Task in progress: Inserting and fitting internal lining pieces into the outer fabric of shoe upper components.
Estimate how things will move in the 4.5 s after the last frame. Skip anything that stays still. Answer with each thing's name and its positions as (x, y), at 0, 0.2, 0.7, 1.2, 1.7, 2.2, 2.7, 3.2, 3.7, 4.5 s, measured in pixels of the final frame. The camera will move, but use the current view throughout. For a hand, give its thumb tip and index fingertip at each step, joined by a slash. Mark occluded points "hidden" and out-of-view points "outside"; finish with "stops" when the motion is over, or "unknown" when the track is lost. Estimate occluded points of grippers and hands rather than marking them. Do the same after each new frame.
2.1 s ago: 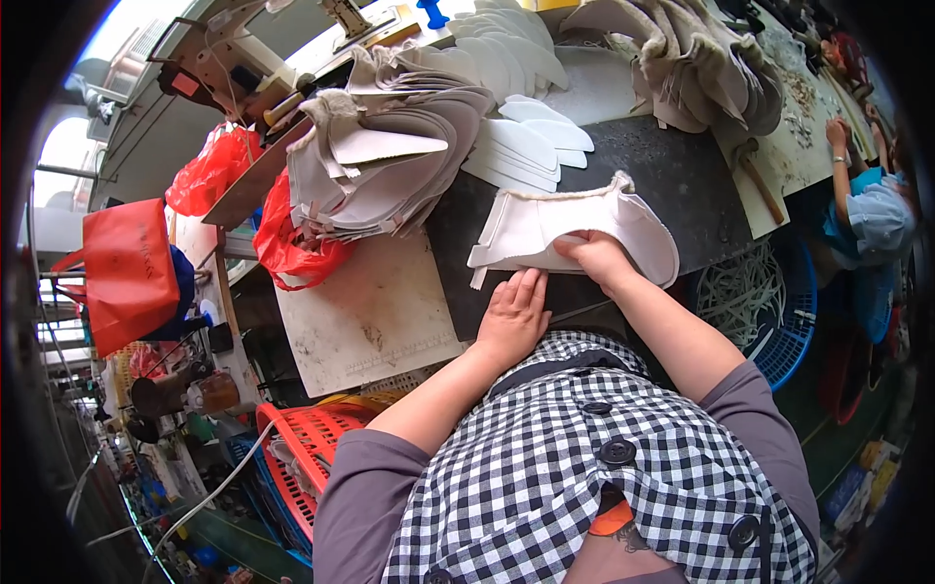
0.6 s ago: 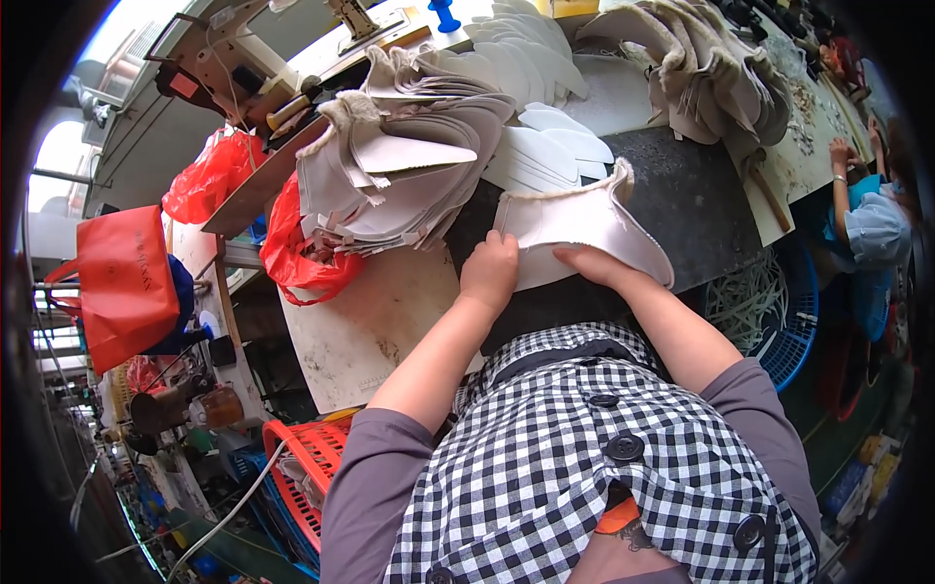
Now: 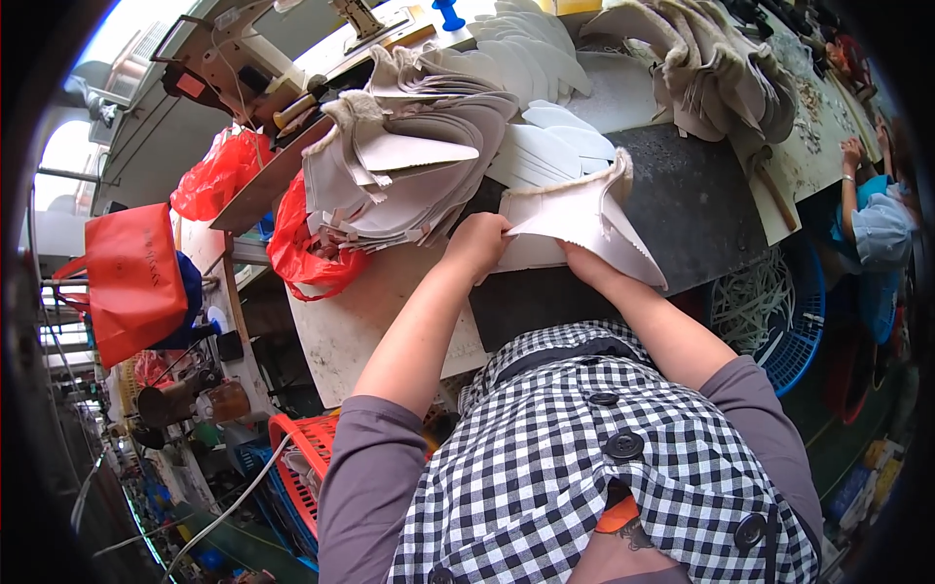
beige fur-trimmed shoe upper: (579, 219) (577, 218) (576, 215) (574, 217) (573, 223) (577, 213) (577, 221) (588, 210) (596, 218) (600, 228)
left hand: (507, 240)/(509, 240) (503, 247)/(508, 237) (506, 254)/(510, 238) (526, 268)/(538, 251) (563, 306)/(540, 254) (565, 294)/(551, 249) (557, 315)/(578, 295) (552, 251)/(557, 216) (532, 294)/(554, 261) (600, 261)/(603, 215)
right hand: (555, 228)/(559, 212) (557, 235)/(561, 210) (549, 231)/(553, 220) (548, 231)/(549, 215) (583, 242)/(581, 221) (604, 239)/(601, 217) (589, 267)/(580, 249) (584, 251)/(564, 214) (587, 266)/(564, 251) (700, 270)/(708, 244)

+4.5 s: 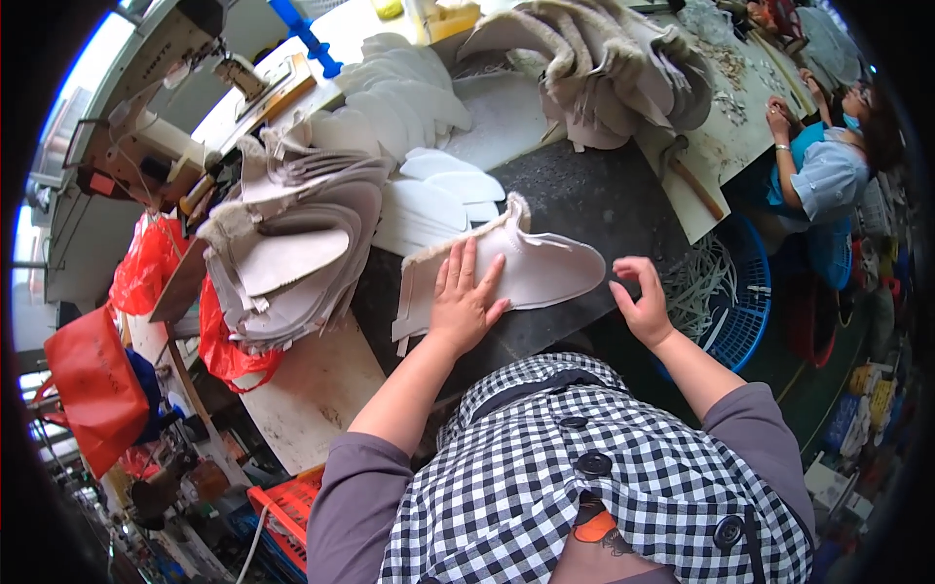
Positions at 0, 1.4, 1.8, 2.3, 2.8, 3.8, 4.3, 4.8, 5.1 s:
beige fur-trimmed shoe upper: (497, 273) (527, 119) (605, 30) (614, 39) stops
beige fur-trimmed shoe upper: (260, 260) (260, 260) (260, 260) (260, 260) (260, 260) (248, 274) (258, 257) (265, 448) (481, 299)
white curved lining insert: hidden hidden (430, 251) (430, 251) (430, 251) (481, 339) (503, 349) (459, 255) (588, 210)
left hand: (505, 301)/(499, 256) (544, 325)/(533, 279) (524, 332)/(534, 315) (452, 240)/(448, 220) (441, 212)/(415, 198) (264, 306)/(283, 287) (255, 259)/(270, 256) (227, 426)/(235, 417) (451, 323)/(445, 310)
right hand: (613, 291)/(617, 263) (646, 161)/(650, 147) (646, 66)/(661, 58) (663, 145)/(668, 132) (466, 240)/(478, 178) (526, 317)/(532, 314) (538, 331)/(542, 327) (479, 248)/(473, 235) (600, 215)/(591, 212)

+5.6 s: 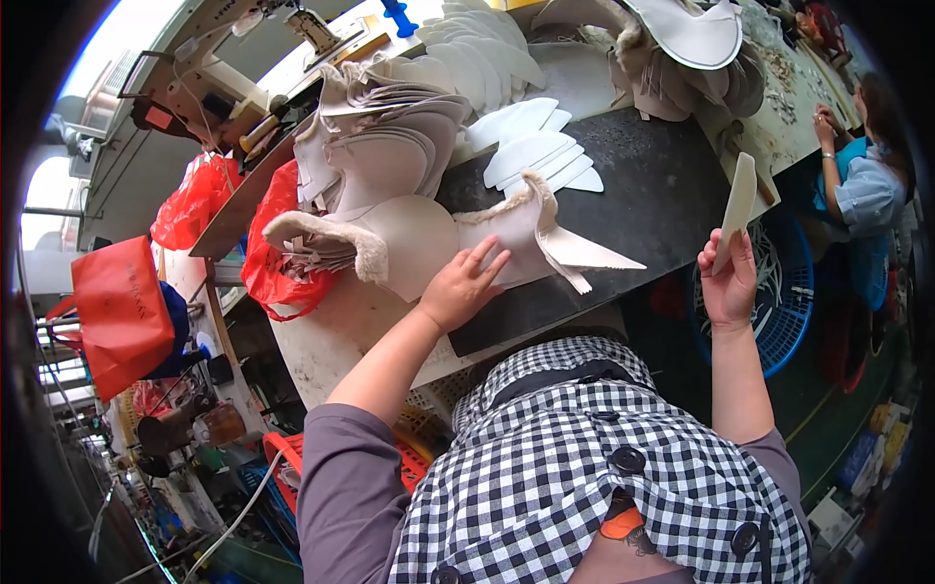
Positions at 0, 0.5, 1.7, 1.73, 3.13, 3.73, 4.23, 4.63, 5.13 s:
beige fur-trimmed shoe upper: (526, 245) (540, 228) (592, 239) (595, 238) (589, 236) (596, 237) (589, 242) stops
white curved lining insert: (736, 209) (579, 264) (554, 289) (557, 287) (558, 288) hidden hidden hidden hidden
left hand: (495, 287)/(505, 259) (515, 270)/(519, 249) (524, 267)/(540, 242) (527, 264)/(542, 240) (524, 288)/(537, 250) (578, 330)/(570, 274) (544, 320)/(559, 292) (523, 277)/(517, 236) (515, 279)/(528, 258)
right hand: (740, 237)/(727, 223) (605, 267)/(593, 243) (573, 273)/(576, 247) (572, 269)/(574, 244) (578, 242)/(576, 220) (608, 255)/(604, 233) (583, 315)/(564, 300) (542, 269)/(528, 249) (594, 281)/(579, 268)

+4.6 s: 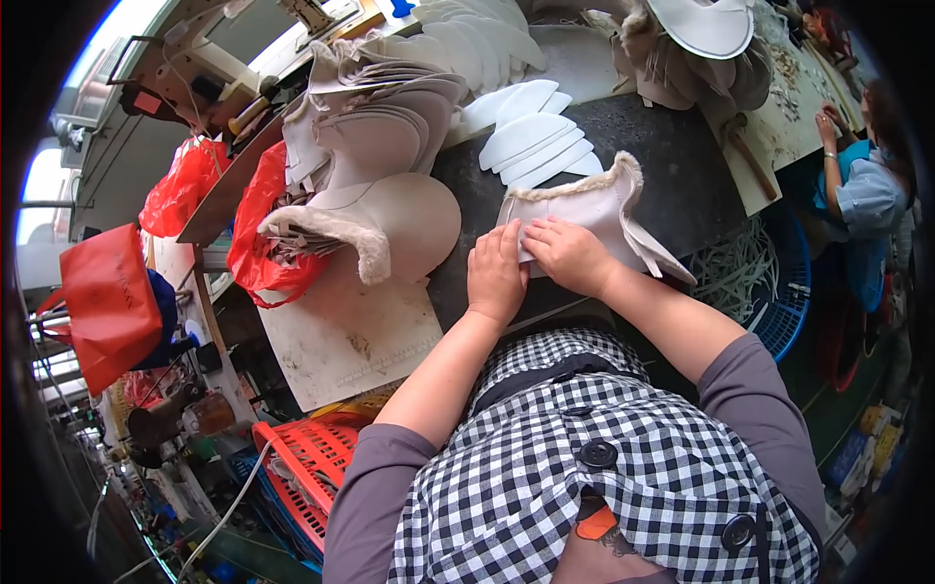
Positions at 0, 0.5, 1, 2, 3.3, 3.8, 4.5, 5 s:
beige fur-trimmed shoe upper: (587, 226) (584, 228) (584, 228) (583, 235) outside (694, 8) stops
beige fur-trimmed shoe upper: (374, 228) (374, 228) (374, 228) (374, 228) (374, 228) (374, 228) (391, 187) (404, 215)
left hand: (519, 265)/(514, 222) (511, 266)/(524, 245) (506, 307)/(523, 281) (584, 307)/(609, 277) (600, 289)/(616, 278) (410, 286)/(379, 293) (454, 197)/(437, 158) (475, 297)/(487, 283)
right hand: (538, 256)/(525, 235) (592, 270)/(576, 256) (596, 269)/(588, 262) (657, 224)/(658, 203) (718, 26)/(739, 32) (629, 126)/(624, 117) (559, 159)/(561, 144) (556, 197)/(562, 187)

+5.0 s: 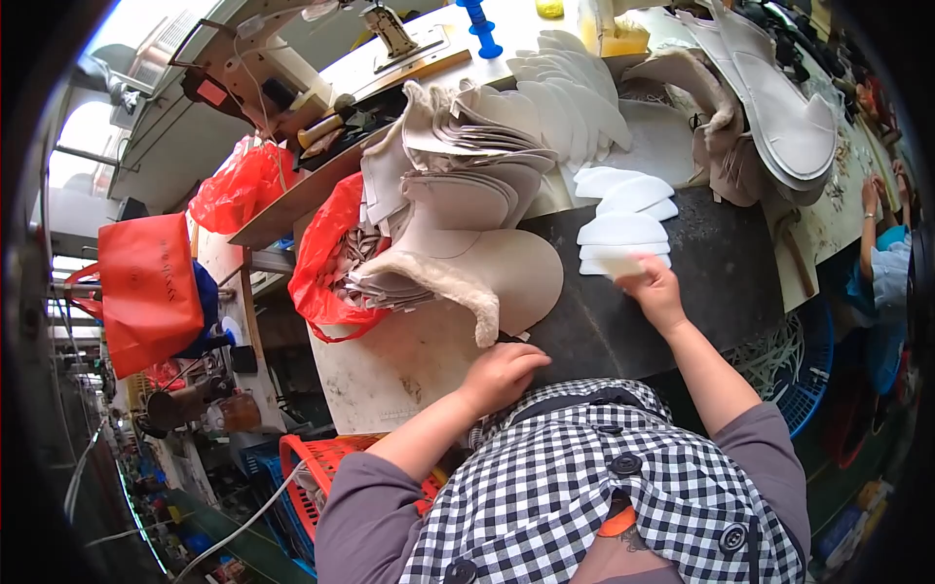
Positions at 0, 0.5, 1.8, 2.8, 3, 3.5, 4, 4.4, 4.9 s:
beige fur-trimmed shoe upper: (475, 280) (479, 265) (613, 296) (619, 274) (594, 310) (608, 273) (607, 275) (592, 286) (589, 285)
white curved lining insert: (621, 269) (692, 244) (561, 428) (612, 325) (570, 384) (573, 323) (573, 328) (561, 339) (556, 339)
left hand: (531, 369)/(546, 359) (446, 265)/(451, 246) (560, 332)/(572, 315) (563, 345)/(563, 307) (548, 336)/(555, 311) (535, 320)/(538, 306) (538, 347)/(543, 313) (516, 347)/(531, 310) (510, 344)/(526, 311)
right hand: (618, 281)/(625, 273) (692, 271)/(694, 260) (592, 399)/(582, 389) (618, 313)/(602, 304) (587, 352)/(584, 319) (590, 290)/(598, 260) (582, 300)/(586, 271) (561, 322)/(561, 291) (578, 308)/(577, 297)

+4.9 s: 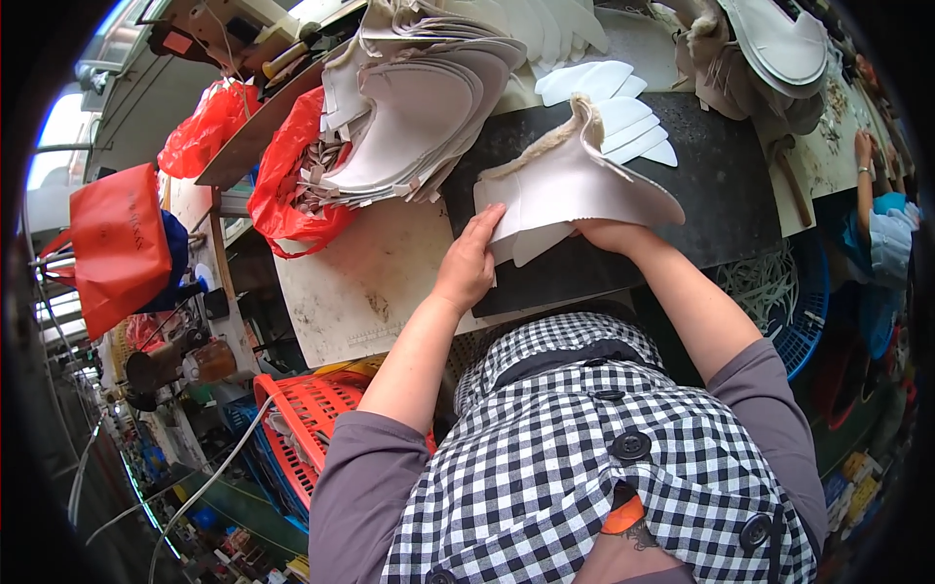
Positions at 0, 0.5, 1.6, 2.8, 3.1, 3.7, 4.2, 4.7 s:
beige fur-trimmed shoe upper: (573, 190) (571, 191) (573, 195) (577, 172) (567, 176) (587, 195) (590, 198) (568, 219)
left hand: (486, 247)/(503, 209) (487, 246)/(506, 209) (562, 296)/(537, 238) (526, 249)/(512, 192) (512, 248)/(514, 200) (531, 288)/(537, 248) (603, 229)/(601, 170) (560, 303)/(589, 283)
right hand: (561, 208)/(560, 200) (538, 199)/(543, 183) (579, 201)/(579, 184) (549, 234)/(518, 199) (554, 229)/(523, 215) (601, 261)/(568, 254) (656, 183)/(670, 158) (656, 207)/(648, 190)

